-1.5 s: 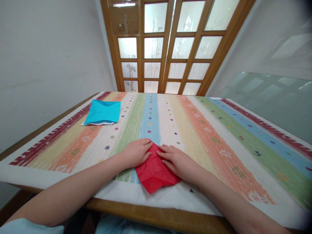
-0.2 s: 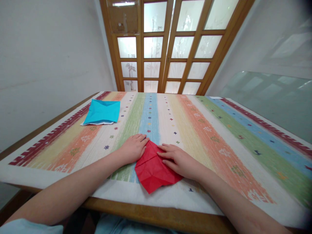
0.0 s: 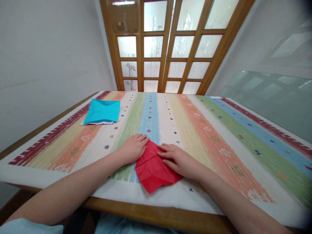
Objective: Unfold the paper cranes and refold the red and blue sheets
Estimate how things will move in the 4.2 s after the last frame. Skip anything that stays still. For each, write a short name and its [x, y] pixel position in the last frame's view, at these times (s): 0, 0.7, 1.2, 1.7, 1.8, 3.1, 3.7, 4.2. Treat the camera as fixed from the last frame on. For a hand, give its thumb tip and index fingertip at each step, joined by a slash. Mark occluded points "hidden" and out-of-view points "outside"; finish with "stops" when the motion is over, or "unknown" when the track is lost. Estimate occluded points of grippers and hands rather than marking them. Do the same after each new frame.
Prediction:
left hand: [146, 146]/[149, 139] [147, 146]/[150, 141] [146, 145]/[150, 141] [147, 146]/[150, 142] [147, 146]/[151, 142] [150, 149]/[156, 147] stops
right hand: [163, 161]/[154, 156] [163, 161]/[154, 156] [164, 161]/[154, 158] [164, 161]/[154, 158] [164, 161]/[154, 158] [163, 162]/[156, 158] [161, 159]/[155, 155] [168, 159]/[163, 160]

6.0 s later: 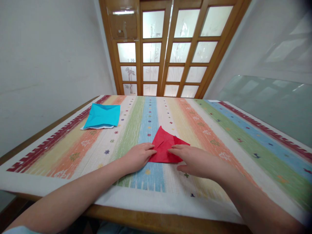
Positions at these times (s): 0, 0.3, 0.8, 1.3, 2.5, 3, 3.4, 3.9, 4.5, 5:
red paper sheet: [166, 146] [165, 147] [166, 147] [166, 145] [173, 152] [170, 148] [169, 148] [171, 148] [168, 148] [168, 148]
left hand: [152, 155]/[157, 152] [154, 162]/[158, 153] [155, 163]/[158, 153] [155, 164]/[159, 154] [158, 166]/[158, 167] [158, 164]/[158, 167] [157, 163]/[160, 164] [157, 166]/[161, 167] [157, 165]/[161, 166] [154, 167]/[160, 167]
right hand: [181, 166]/[166, 152] [186, 165]/[172, 148] [181, 158]/[169, 147] [173, 160]/[163, 157] [190, 159]/[191, 164] [164, 161]/[166, 162] [164, 157]/[169, 161] [165, 165]/[164, 170] [165, 157]/[167, 161] [164, 156]/[164, 158]

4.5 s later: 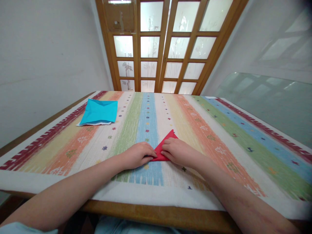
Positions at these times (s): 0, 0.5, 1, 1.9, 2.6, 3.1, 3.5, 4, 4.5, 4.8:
red paper sheet: [166, 144] [166, 143] [166, 143] [164, 145] [168, 142] [169, 147] [169, 147] [170, 147] [173, 144] [174, 145]
left hand: [156, 160]/[160, 161] [153, 162]/[158, 162] [153, 167]/[157, 162] [148, 168]/[145, 168] [153, 173]/[163, 160] [157, 179]/[165, 160] [159, 181]/[166, 157] [159, 183]/[167, 158] stops
right hand: [163, 152]/[165, 156] [162, 152]/[162, 154] [162, 151]/[162, 153] [162, 151]/[164, 155] [162, 152]/[163, 155] [174, 149]/[176, 153] [175, 147]/[178, 151] [174, 147]/[178, 150] [168, 163]/[164, 161] [173, 167]/[165, 163]

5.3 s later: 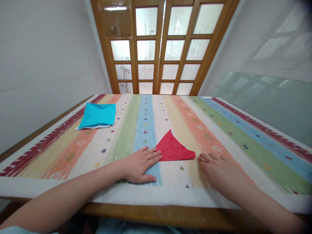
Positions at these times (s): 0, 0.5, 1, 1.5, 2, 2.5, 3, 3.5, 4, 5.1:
red paper sheet: [172, 148] [168, 147] [169, 147] [169, 148] [170, 148] [171, 150] [175, 158] [175, 158] [180, 168] [187, 161]
left hand: [157, 184]/[164, 158] [157, 184]/[167, 160] [157, 179]/[162, 162] [152, 175]/[145, 169] [147, 155]/[144, 156] [150, 158]/[151, 160] [149, 155]/[151, 154] [149, 155]/[149, 156] [149, 154]/[152, 150] [149, 156]/[147, 159]

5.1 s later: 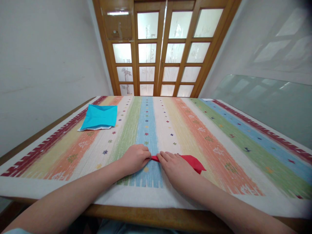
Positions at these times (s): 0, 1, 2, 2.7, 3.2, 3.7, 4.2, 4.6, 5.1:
red paper sheet: [188, 163] [190, 165] [188, 170] [178, 155] [178, 153] [177, 146] [174, 152] [173, 151] [172, 147]
left hand: [150, 158]/[148, 161] [150, 159]/[148, 161] [148, 151]/[150, 151] [155, 115]/[156, 114] [153, 113]/[153, 115] [159, 107]/[159, 113] [159, 106]/[159, 113] [162, 110]/[158, 118] [162, 110]/[158, 116]
right hand: [166, 165]/[157, 158] [156, 160]/[154, 161] [166, 156]/[165, 157] [158, 127]/[157, 130] [157, 117]/[152, 128] [159, 114]/[156, 124] [156, 116]/[155, 124] [155, 116]/[155, 126] [155, 122]/[156, 130]

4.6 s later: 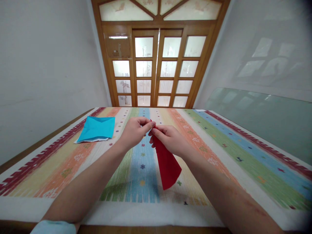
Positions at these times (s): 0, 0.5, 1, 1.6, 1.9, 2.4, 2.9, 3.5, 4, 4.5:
red paper sheet: [167, 162] [167, 158] [165, 150] [161, 140] [161, 138] [150, 127] [162, 143] [158, 152] [157, 158] [153, 144]
left hand: [156, 123]/[153, 130] [156, 124]/[153, 129] [154, 121]/[151, 126] [148, 115]/[145, 121] [157, 126]/[154, 132] [143, 114]/[139, 123] [157, 129]/[152, 135] [158, 130]/[151, 140] [158, 133]/[152, 140] [147, 121]/[144, 127]
right hand: [150, 129]/[150, 138] [150, 134]/[152, 142] [150, 137]/[153, 143] [154, 146]/[157, 147] [154, 144]/[157, 145] [168, 133]/[167, 136] [158, 131]/[159, 136] [155, 137]/[157, 141] [154, 141]/[158, 146] [157, 139]/[160, 144]

